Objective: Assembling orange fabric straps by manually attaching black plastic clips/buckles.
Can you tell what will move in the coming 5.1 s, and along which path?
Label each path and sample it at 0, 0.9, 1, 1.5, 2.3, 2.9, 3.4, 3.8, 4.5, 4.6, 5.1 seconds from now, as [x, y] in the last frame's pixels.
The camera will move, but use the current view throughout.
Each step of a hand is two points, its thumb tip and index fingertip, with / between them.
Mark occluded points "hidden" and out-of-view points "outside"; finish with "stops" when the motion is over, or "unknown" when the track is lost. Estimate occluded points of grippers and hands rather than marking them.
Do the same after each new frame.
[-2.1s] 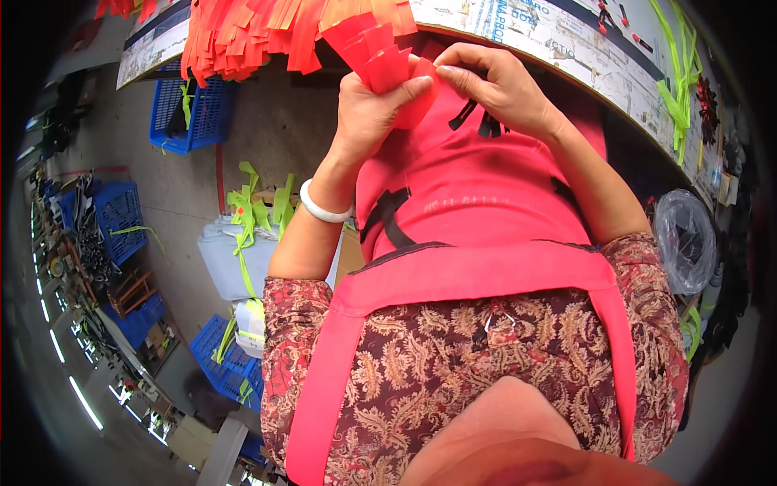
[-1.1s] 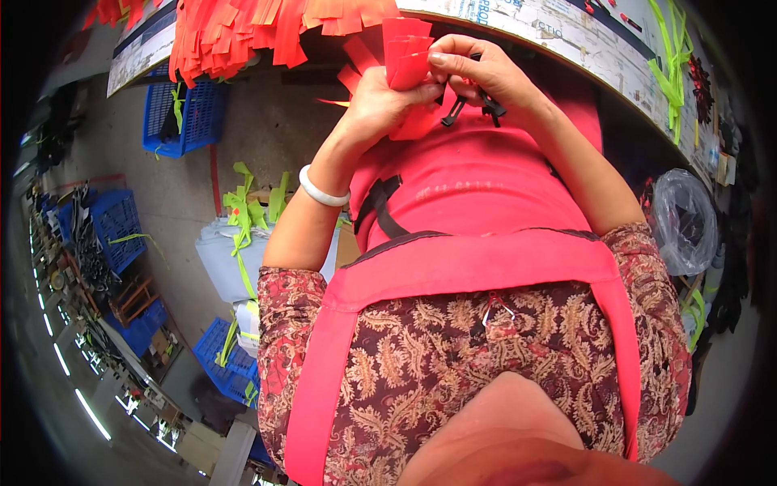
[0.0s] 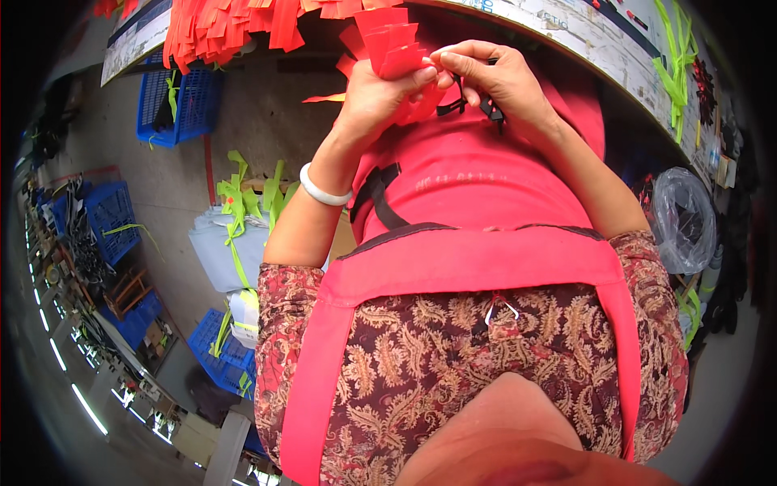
bundle of orange fabric straps: [393, 63] [390, 59] [392, 55] [377, 54] [389, 53] [401, 66] [408, 70] [411, 68] [398, 63] [386, 55] [456, 90]
handful of black clips: [490, 109] [495, 104] [487, 108] [496, 118] [483, 112] [474, 122] [473, 127] [472, 124] [472, 125] [478, 123] [516, 65]
orange fabric strap: [425, 63] [428, 63] [430, 61] [426, 60] [434, 48] [430, 66] hidden hidden hidden hidden [489, 28]
black clip with red tip: [458, 85] [447, 86] [448, 87] [436, 89] [468, 53] [432, 95] [433, 104] [435, 99] [433, 93] [438, 91] [499, 40]
left hand: [434, 71]/[436, 66] [429, 68]/[429, 66] [427, 66]/[427, 62] [413, 62]/[418, 58] [436, 59]/[438, 51] [432, 75]/[437, 67] [435, 76]/[440, 67] [438, 73]/[441, 61] [435, 67]/[433, 57] [431, 64]/[430, 55] [480, 28]/[489, 32]
right hand: [449, 56]/[434, 59] [449, 59]/[449, 61] [448, 63]/[444, 64] [446, 69]/[443, 70] [455, 45]/[450, 40] [440, 77]/[444, 62] [440, 78]/[444, 67] [440, 75]/[441, 62] [440, 78]/[443, 69] [441, 73]/[442, 65] [495, 19]/[494, 28]

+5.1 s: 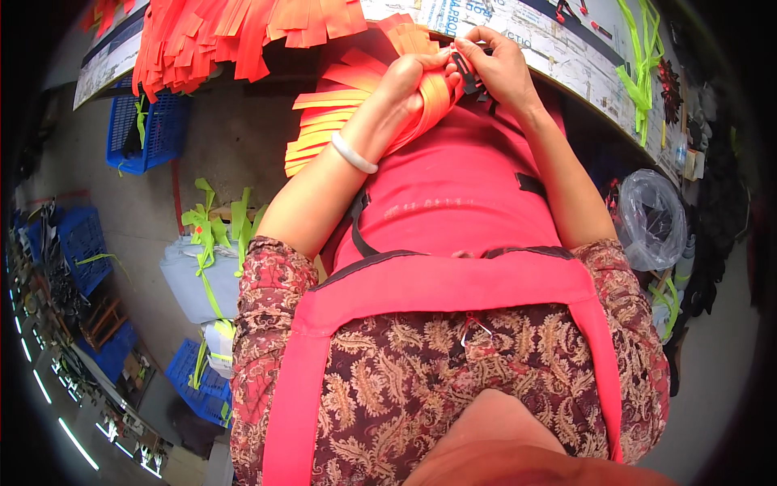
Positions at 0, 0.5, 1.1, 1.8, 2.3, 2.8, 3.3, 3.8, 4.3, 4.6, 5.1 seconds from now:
bundle of orange fabric straps: [419, 115] [419, 125] [391, 61] [311, 88] [279, 111] [346, 79] [313, 93] [336, 79] [384, 102] [362, 83] [371, 95]
handful of black clips: [478, 87] [453, 93] [481, 120] [455, 119] outside [424, 101] [466, 99] [453, 128] [449, 137] [466, 121] [480, 105]
orange fabric strap: [452, 51] [439, 56] [458, 65] [393, 41] [337, 15] hidden hidden hidden hidden hidden hidden
orange fabric strap: hidden hidden hidden hidden hidden hidden [379, 81] [385, 95] [390, 86] [394, 81] [407, 86]
black clip with red tip: [461, 63] [447, 67] [442, 86] [396, 91] hidden hidden hidden hidden hidden hidden hidden
left hand: [443, 51]/[452, 55] [437, 57]/[448, 55] [438, 55]/[437, 47] [322, 53]/[328, 52] [291, 87]/[298, 83] [393, 89]/[384, 75] [314, 54]/[339, 59] [386, 85]/[377, 70] [403, 89]/[400, 84] [399, 94]/[398, 95] [406, 118]/[405, 114]
right hand: [457, 42]/[456, 51] [447, 42]/[450, 49] [450, 63]/[448, 64] [393, 62]/[379, 54] outside [367, 67]/[358, 57] [417, 52]/[404, 47] [405, 75]/[398, 75] [409, 92]/[410, 107] [421, 58]/[422, 79] [448, 42]/[438, 59]

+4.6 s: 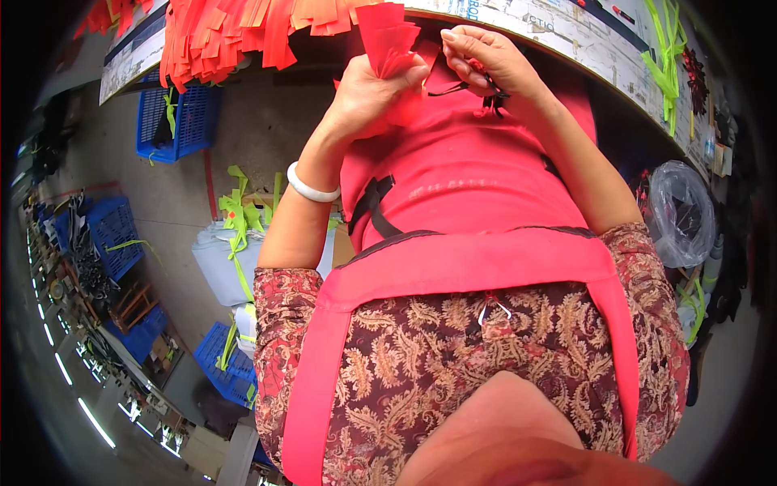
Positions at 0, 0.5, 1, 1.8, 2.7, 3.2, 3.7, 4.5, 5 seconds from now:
bundle of orange fabric straps: [391, 61] [400, 71] [405, 83] [395, 85] [401, 90] [392, 87] [372, 70] [357, 79] [367, 80]
handful of black clips: [494, 97] [508, 83] [513, 116] [492, 137] [492, 135] [483, 142] [499, 105] [487, 135] [486, 137]
orange fabric strap: [421, 58] [434, 63] [436, 72] [432, 82] [434, 84] [429, 74] [434, 68] [420, 78] [421, 75]
black clip with red tip: hidden [440, 92] [479, 96] [463, 110] [466, 106] [459, 111] [444, 93] [415, 106] [423, 110]
left hand: [427, 70]/[427, 72] [435, 93]/[434, 89] [444, 108]/[445, 86] [433, 94]/[434, 87] [435, 98]/[434, 89] [431, 94]/[429, 85] [415, 80]/[417, 71] [399, 84]/[404, 76] [409, 88]/[414, 83]
right hand: [446, 36]/[449, 56] [472, 21]/[464, 39] [459, 64]/[448, 67] [451, 81]/[442, 76] [451, 90]/[446, 83] [444, 96]/[436, 83] [457, 50]/[451, 53] [438, 90]/[432, 92] [436, 96]/[435, 97]

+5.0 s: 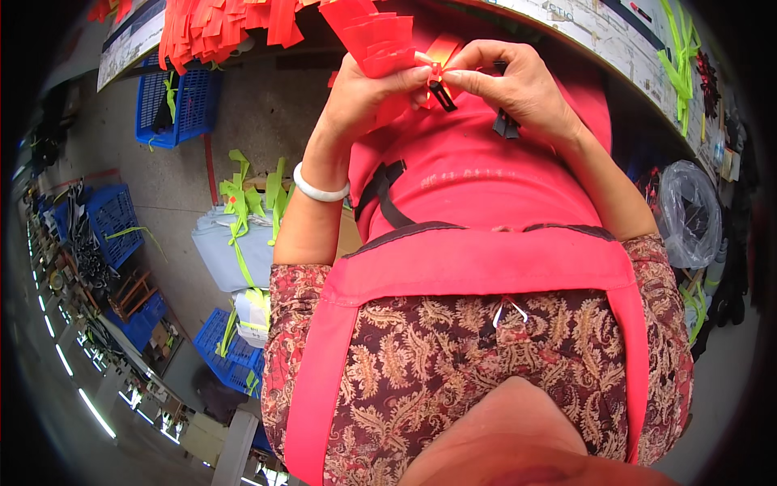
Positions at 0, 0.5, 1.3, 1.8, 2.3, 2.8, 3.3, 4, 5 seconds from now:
bundle of orange fabric straps: [381, 58] [392, 51] [411, 66] [409, 63] [420, 58] [405, 62] [376, 50] [381, 56] [321, 39]
handful of black clips: [506, 124] [500, 115] [491, 128] [490, 128] [484, 119] [482, 126] [489, 114] [473, 128] outside
orange fabric strap: [439, 56] [434, 65] [446, 56] [448, 60] [449, 53] [442, 47] [433, 40] [447, 66] hidden
black clip with red tip: [441, 92] [455, 74] [450, 93] [448, 89] [457, 87] [430, 101] [434, 81] [431, 101] hidden
left hand: [426, 69]/[430, 64] [437, 66]/[437, 56] [443, 80]/[445, 68] [441, 72]/[440, 62] [449, 68]/[447, 58] [443, 71]/[441, 65] [425, 53]/[424, 45] [440, 55]/[437, 45] [361, 35]/[347, 16]
right hand: [455, 79]/[453, 79] [461, 57]/[455, 58] [455, 79]/[453, 62] [450, 75]/[450, 64] [455, 65]/[457, 53] [446, 82]/[450, 72] [445, 65]/[446, 61] [434, 88]/[427, 74] outside

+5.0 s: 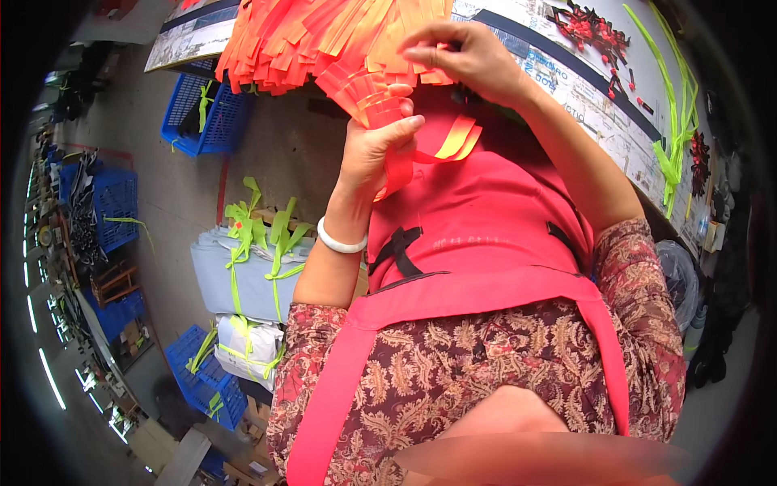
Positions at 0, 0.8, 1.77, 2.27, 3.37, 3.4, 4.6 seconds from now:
bundle of orange fabric straps: [379, 112] [423, 119] [444, 104] [454, 150] [435, 139] stops
handful of black clips: [461, 95] [485, 139] [518, 165] [497, 196] [524, 189] [524, 190] [509, 206]
orange fabric strap: hidden hidden [486, 137] hidden hidden hidden [462, 155]
black clip with red tip: hidden hidden hidden hidden [472, 147] [473, 147] [482, 175]
left hand: [413, 118]/[404, 96] [461, 138]/[461, 136] [474, 123]/[473, 110] [467, 152]/[463, 148] [466, 163]/[463, 156] [469, 164]/[464, 159] [461, 160]/[466, 156]
right hand: [414, 52]/[407, 48] [451, 103]/[449, 91] [488, 118]/[482, 116] [472, 152]/[468, 155] [484, 138]/[478, 156] [488, 135]/[479, 150] [480, 151]/[470, 155]

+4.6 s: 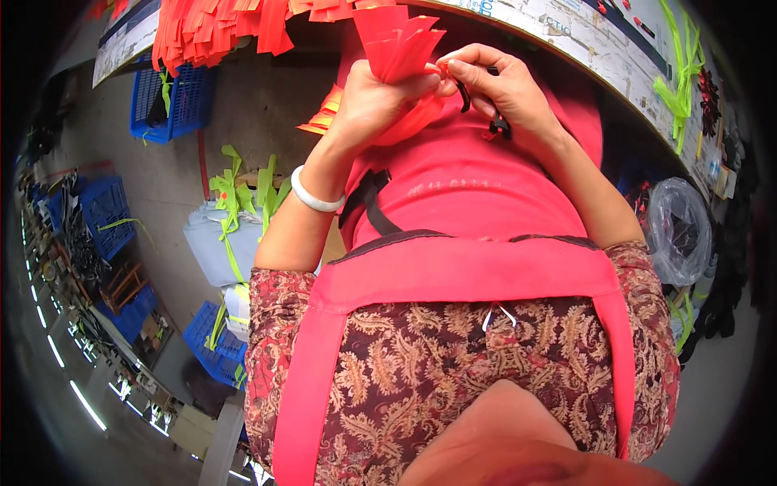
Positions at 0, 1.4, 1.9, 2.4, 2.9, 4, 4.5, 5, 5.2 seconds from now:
bundle of orange fabric straps: [396, 63] [374, 55] [377, 59] [401, 57] [414, 59] [414, 72] [417, 67] [428, 70] [423, 77]
handful of black clips: [499, 125] [501, 131] [504, 131] [483, 127] [493, 125] [487, 137] [488, 140] [491, 141] [482, 147]
orange fabric strap: [435, 73] [420, 85] [419, 98] [420, 108] [422, 107] [378, 35] [375, 32] [377, 42] [378, 44]
black clip with red tip: [461, 92] [432, 92] [431, 101] [447, 85] hidden hidden hidden hidden hidden
left hand: [434, 78]/[440, 74] [417, 62]/[420, 59] [422, 73]/[426, 68] [433, 72]/[434, 62] [433, 81]/[438, 70] [448, 88]/[449, 65] [445, 89]/[446, 76] [449, 93]/[458, 81] [445, 86]/[454, 73]
right hand: [455, 64]/[444, 72] [448, 78]/[445, 78] [447, 80]/[445, 80] [442, 70]/[441, 54] [450, 84]/[446, 70] [450, 90]/[448, 80] [452, 95]/[452, 81] [453, 98]/[455, 84] [450, 102]/[447, 88]

